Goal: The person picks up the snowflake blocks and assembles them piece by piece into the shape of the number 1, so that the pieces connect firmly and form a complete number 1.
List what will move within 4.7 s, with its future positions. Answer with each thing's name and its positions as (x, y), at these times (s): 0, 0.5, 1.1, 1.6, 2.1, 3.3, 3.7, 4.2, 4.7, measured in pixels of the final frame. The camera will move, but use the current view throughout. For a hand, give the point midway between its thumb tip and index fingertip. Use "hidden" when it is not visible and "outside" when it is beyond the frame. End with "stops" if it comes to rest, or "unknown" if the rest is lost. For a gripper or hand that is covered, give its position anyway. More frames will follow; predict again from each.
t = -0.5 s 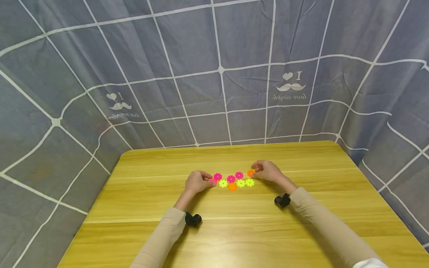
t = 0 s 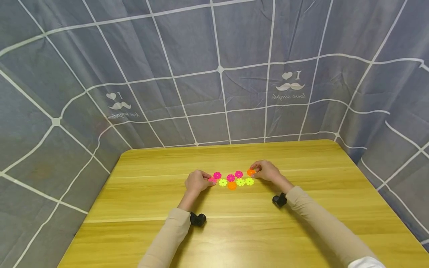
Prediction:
pink snowflake block: (212, 179) (212, 180) (210, 179) (213, 175) (218, 171) (228, 170) stops
orange snowflake block: (250, 172) (252, 172) (252, 172) (250, 170) (246, 167) (235, 164) stops
left hand: (211, 181) (210, 182) (209, 180) (211, 176) (216, 170) (227, 169) stops
right hand: (249, 174) (250, 173) (250, 172) (249, 169) (245, 167) (235, 164) (235, 164) stops

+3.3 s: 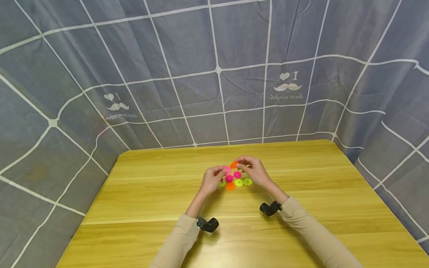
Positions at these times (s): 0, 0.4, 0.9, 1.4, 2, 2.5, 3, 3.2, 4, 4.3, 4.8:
pink snowflake block: (227, 170) (228, 170) (228, 170) (228, 170) (229, 173) (227, 174) (223, 173) (220, 176) (214, 178) (215, 179) (218, 180)
orange snowflake block: (234, 165) (234, 164) (234, 165) (234, 166) (235, 169) (232, 170) (229, 169) (224, 170) (216, 171) (217, 171) (220, 172)
left hand: (225, 169) (226, 169) (226, 169) (227, 170) (228, 173) (226, 173) (227, 172) (223, 172) (215, 173) (216, 173) (219, 175)
right hand: (233, 164) (233, 164) (233, 165) (233, 167) (234, 170) (233, 169) (230, 167) (233, 165) (246, 173) (246, 178) (245, 182)

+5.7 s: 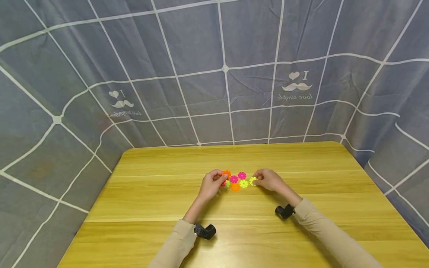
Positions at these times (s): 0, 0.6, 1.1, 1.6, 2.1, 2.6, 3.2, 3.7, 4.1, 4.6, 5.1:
orange snowflake block: (227, 174) (229, 175) (231, 176) (234, 176) (235, 176) (235, 176) (234, 176) (231, 175) (231, 175) (229, 180) (229, 185)
yellow snowflake block: (253, 181) (250, 173) (246, 168) (241, 167) (241, 167) (241, 169) (239, 170) (237, 170) (238, 172) (235, 175) (233, 176)
left hand: (225, 177) (227, 178) (229, 178) (232, 177) (233, 177) (234, 177) (233, 177) (232, 176) (235, 176) (233, 178) (231, 178)
right hand: (251, 181) (248, 172) (244, 167) (239, 165) (238, 166) (238, 167) (237, 169) (238, 167) (238, 167) (240, 169) (242, 177)

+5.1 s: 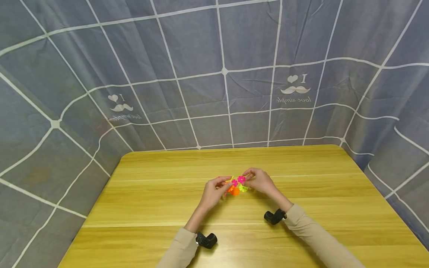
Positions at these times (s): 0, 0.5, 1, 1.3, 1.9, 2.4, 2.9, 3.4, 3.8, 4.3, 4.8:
yellow snowflake block: (243, 188) (243, 186) (246, 183) (247, 183) (246, 189) (242, 184) (240, 175) (238, 175) stops
right hand: (242, 181) (241, 185) (242, 184) (244, 186) (244, 189) (240, 181) (238, 173) (237, 172) (235, 173) stops

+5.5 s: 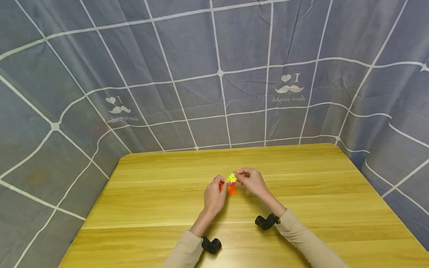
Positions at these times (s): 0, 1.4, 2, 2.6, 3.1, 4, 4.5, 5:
yellow snowflake block: (227, 181) (214, 183) (214, 182) (217, 182) (218, 182) (221, 182) hidden hidden
yellow snowflake block: (232, 178) (219, 177) (219, 177) (222, 175) (224, 176) (227, 177) stops
orange snowflake block: (232, 191) (232, 191) (232, 189) (234, 189) (235, 190) (235, 191) (238, 178) (237, 173)
left hand: (227, 182) (217, 181) (217, 179) (220, 179) (222, 179) (225, 179) (225, 179) (227, 182)
right hand: (233, 175) (234, 181) (230, 188) (230, 190) (230, 192) (234, 193) (236, 179) (235, 171)

